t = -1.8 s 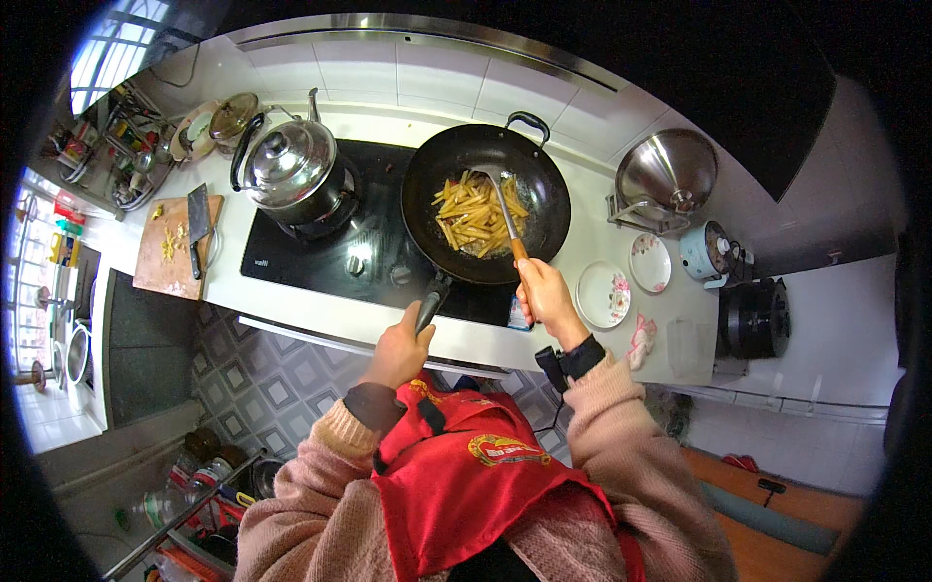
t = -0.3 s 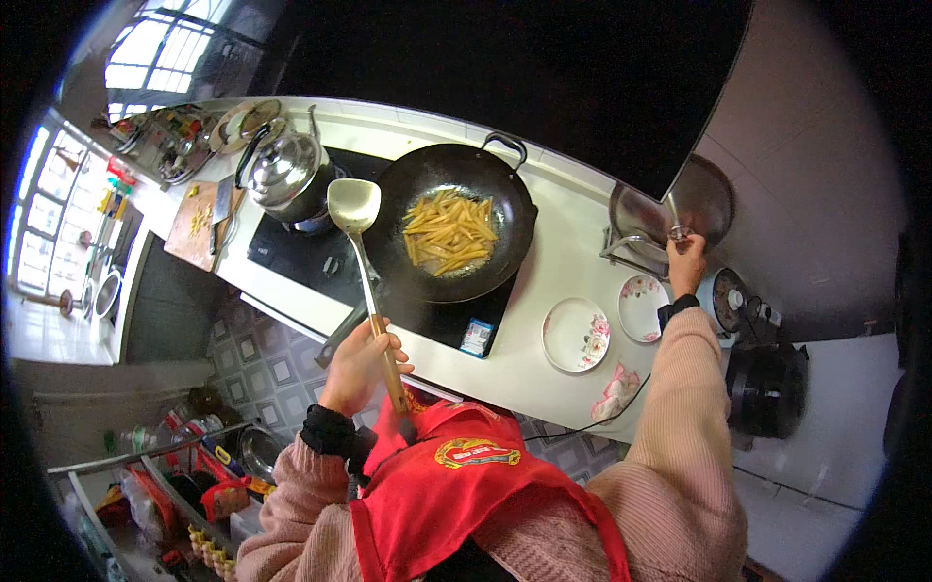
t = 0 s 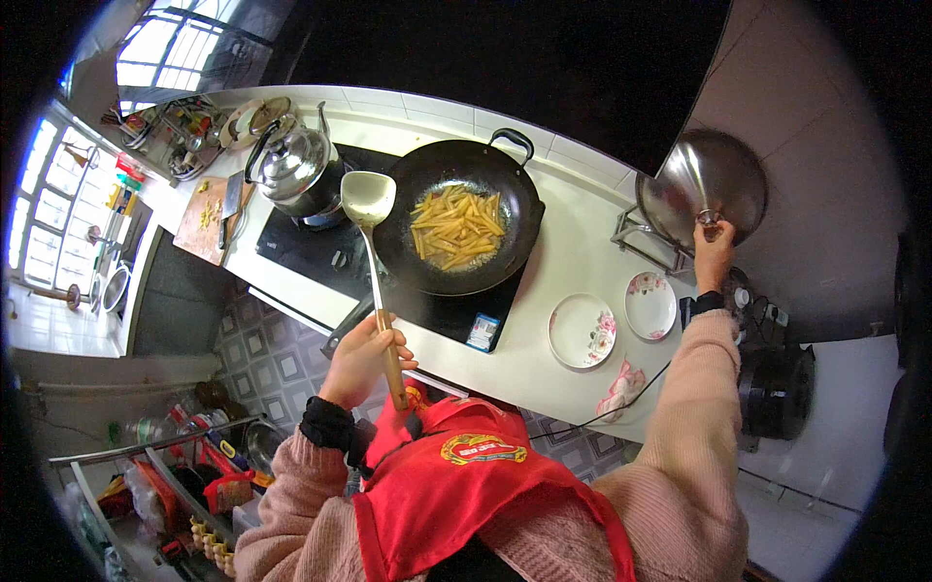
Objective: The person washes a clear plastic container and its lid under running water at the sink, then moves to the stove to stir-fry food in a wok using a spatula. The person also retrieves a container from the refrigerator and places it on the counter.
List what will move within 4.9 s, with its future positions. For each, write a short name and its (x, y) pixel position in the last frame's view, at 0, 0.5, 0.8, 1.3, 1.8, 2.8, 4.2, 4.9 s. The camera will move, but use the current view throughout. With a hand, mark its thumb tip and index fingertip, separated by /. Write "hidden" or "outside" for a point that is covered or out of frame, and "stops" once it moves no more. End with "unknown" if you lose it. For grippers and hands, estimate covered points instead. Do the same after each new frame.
metal spatula with wooden handle: (377, 288) (386, 302) (363, 297) (334, 294) (354, 286) stops
steel wok lid: (702, 192) (643, 198) (485, 200) (451, 217) (444, 214) (484, 226) stops
pink and white dishcloth: (620, 393) (620, 393) (620, 393) hidden hidden (597, 382) (597, 392) (597, 392)
empty clear plastic container: (678, 408) (678, 408) (678, 408) (678, 408) (678, 408) (678, 408) (672, 403) (643, 421)
white floral dish: (582, 332) (582, 332) (582, 332) (582, 332) (582, 332) (582, 332) (560, 289) (566, 292)
left hand: (388, 330)/(398, 318) (379, 325)/(398, 318) (364, 302)/(379, 306) (349, 274)/(363, 287) (337, 276)/(369, 276) (514, 358)/(514, 361) (533, 304)/(531, 316) (616, 403)/(602, 380)
right hand: (698, 225)/(715, 222) (682, 234)/(700, 220) (527, 184)/(541, 165) (463, 185)/(482, 188) (455, 192)/(489, 176) (592, 406)/(603, 387) (658, 434)/(649, 440) (628, 431)/(620, 435)

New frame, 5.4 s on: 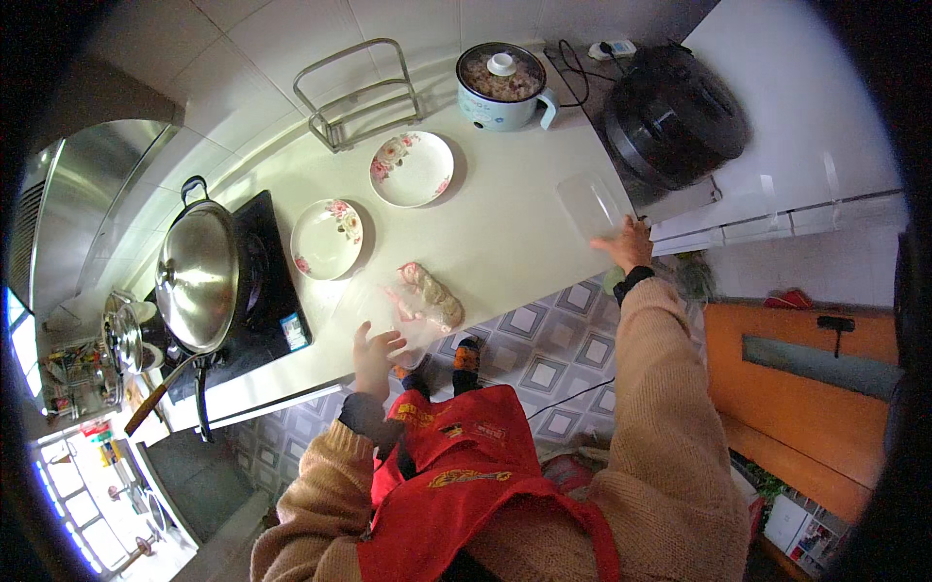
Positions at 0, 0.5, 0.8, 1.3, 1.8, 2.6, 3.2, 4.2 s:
empty clear plastic container: (382, 320) (461, 278) (457, 242) (466, 244) (466, 244) hidden hidden hidden
clear plastic container lid: (590, 207) (545, 229) (543, 242) (543, 240) (543, 240) hidden hidden hidden
left hand: (386, 334)/(370, 322) (429, 290)/(424, 281) (451, 266)/(435, 250) (419, 342)/(428, 334) (578, 344)/(590, 317) (769, 351)/(767, 346) (791, 470)/(783, 468) (758, 548)/(754, 546)
right hand: (595, 243)/(627, 217) (564, 247)/(565, 253) (572, 262)/(587, 254) (543, 432)/(550, 434) (560, 455)/(560, 457) (669, 478)/(667, 476) (739, 493)/(729, 494) (714, 564)/(708, 563)

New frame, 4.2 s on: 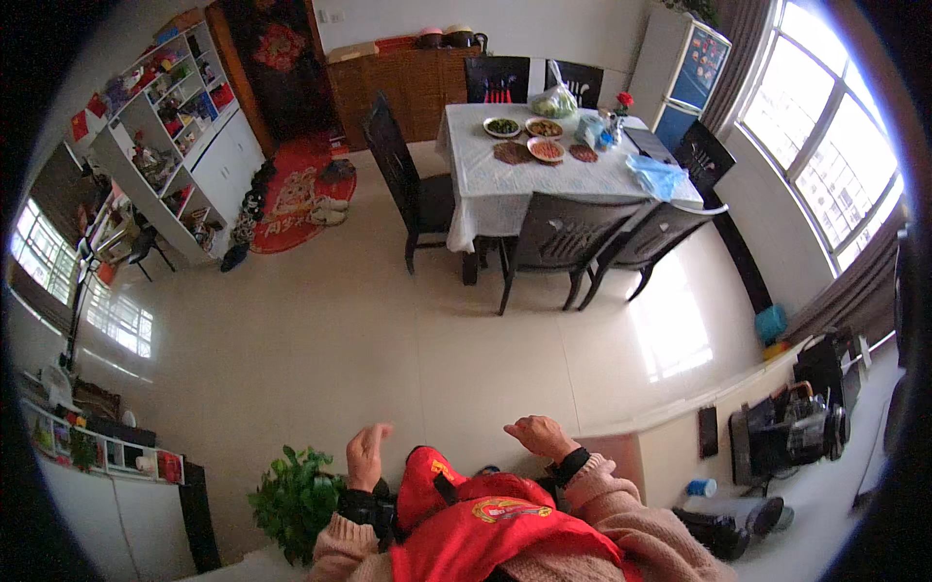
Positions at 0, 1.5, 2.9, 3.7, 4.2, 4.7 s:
left hand: (379, 428)/(388, 431) (330, 254)/(332, 259) (317, 265)/(319, 270) (396, 211)/(398, 218) (453, 196)/(456, 200) (495, 177)/(500, 169)
right hand: (508, 434)/(516, 433) (430, 251)/(434, 251) (421, 271)/(430, 269) (485, 312)/(497, 321) (504, 305)/(513, 317) (464, 296)/(469, 315)

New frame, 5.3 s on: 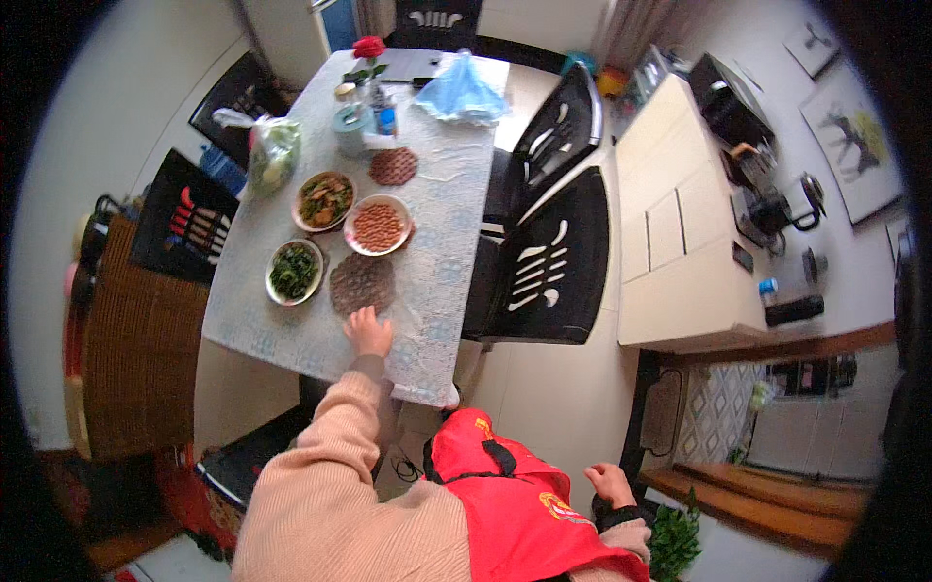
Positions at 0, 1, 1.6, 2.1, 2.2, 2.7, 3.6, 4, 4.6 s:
left hand: (387, 322)/(371, 308) (573, 438)/(575, 426) (582, 432)/(586, 420) (607, 371)/(610, 359) (635, 357)/(639, 345) (662, 261)/(659, 251) (618, 63)/(614, 57) (551, 23)/(543, 20) outside
right hand: (586, 471)/(593, 468) (573, 541)/(573, 540) (573, 543)/(572, 543) (605, 497)/(605, 499) (629, 472)/(629, 474) (688, 323)/(683, 332) (661, 150)/(663, 154) (598, 56)/(598, 58) (521, 8)/(524, 10)

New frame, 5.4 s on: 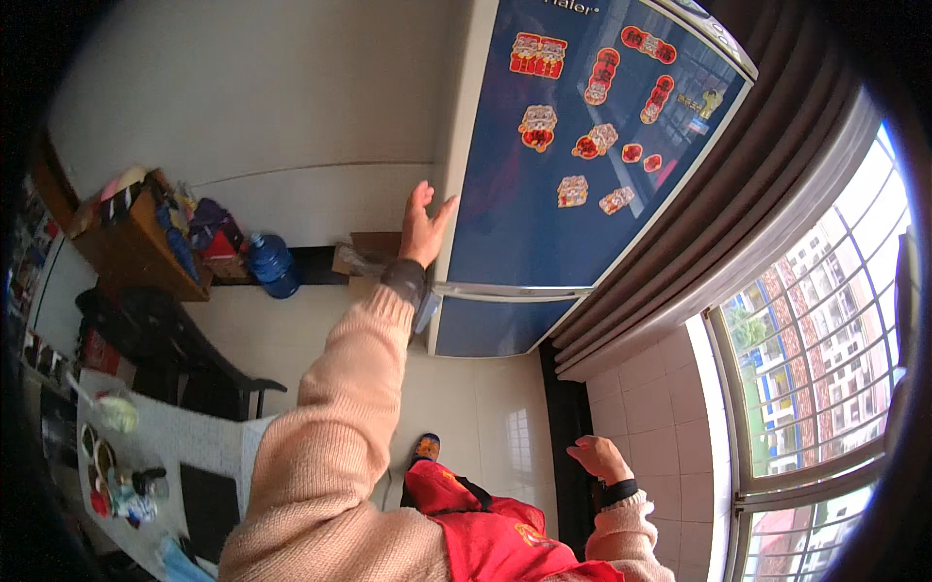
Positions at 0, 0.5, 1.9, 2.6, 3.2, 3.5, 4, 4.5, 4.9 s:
blue upper refrigerator door: (582, 153) (585, 135) (752, 287) (717, 263) (611, 211) (576, 183) (539, 396) hidden hidden
clear plastic container of rice: hidden hidden (492, 69) (506, 98) (336, 338) (363, 506) outside hidden hidden
left hand: (455, 204)/(425, 187) (471, 180)/(447, 172) (509, 67)/(498, 71) (479, 105)/(478, 110) (329, 400)/(330, 403) (389, 555)/(395, 555) outside unknown
right hand: (570, 448)/(579, 447) (547, 426)/(556, 424) (577, 463)/(583, 455) (559, 436)/(560, 428) (507, 360)/(519, 344) (493, 278)/(492, 265) (417, 559)/(401, 558) unknown

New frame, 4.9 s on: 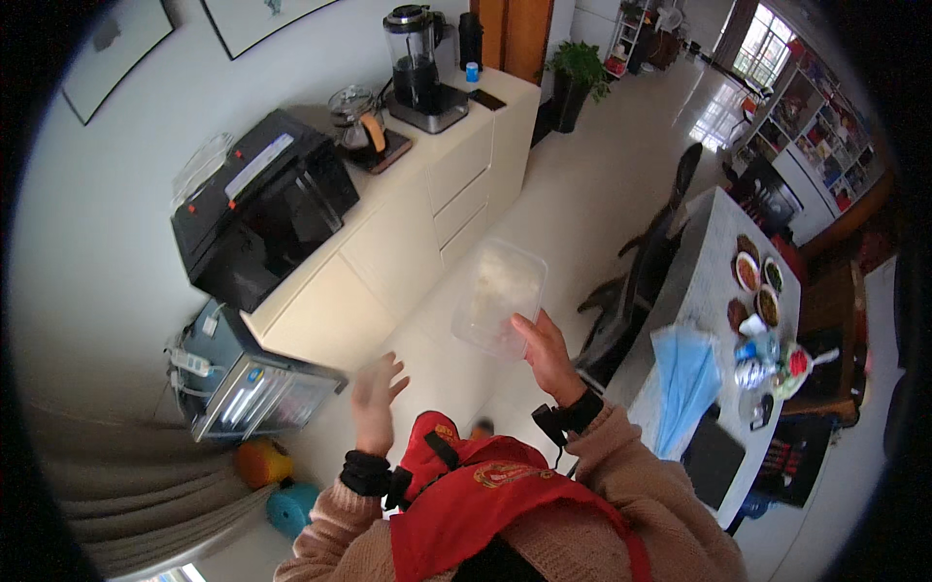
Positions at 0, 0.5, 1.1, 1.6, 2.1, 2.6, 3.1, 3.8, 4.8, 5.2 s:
clear plastic container of rice: (499, 300) (577, 163) (598, 85) (582, 47) (513, 29) (457, 14) (382, 21) (296, 48) (242, 88) (230, 80)
left hand: (385, 369)/(393, 363) (531, 136)/(537, 155) (575, 69)/(595, 77) (561, 45)/(571, 55) (506, 35)/(507, 42) (450, 20)/(450, 27) (383, 34)/(383, 38) (286, 62)/(287, 66) (202, 123)/(206, 123) (195, 109)/(196, 112)
right hand: (517, 320)/(509, 309) (589, 173)/(580, 171) (610, 85)/(601, 88) (592, 46)/(587, 50) (522, 30)/(515, 33) (464, 17)/(460, 21) (386, 22)/(383, 28) (301, 48)/(302, 54) (254, 85)/(259, 85) (210, 74)/(212, 73)

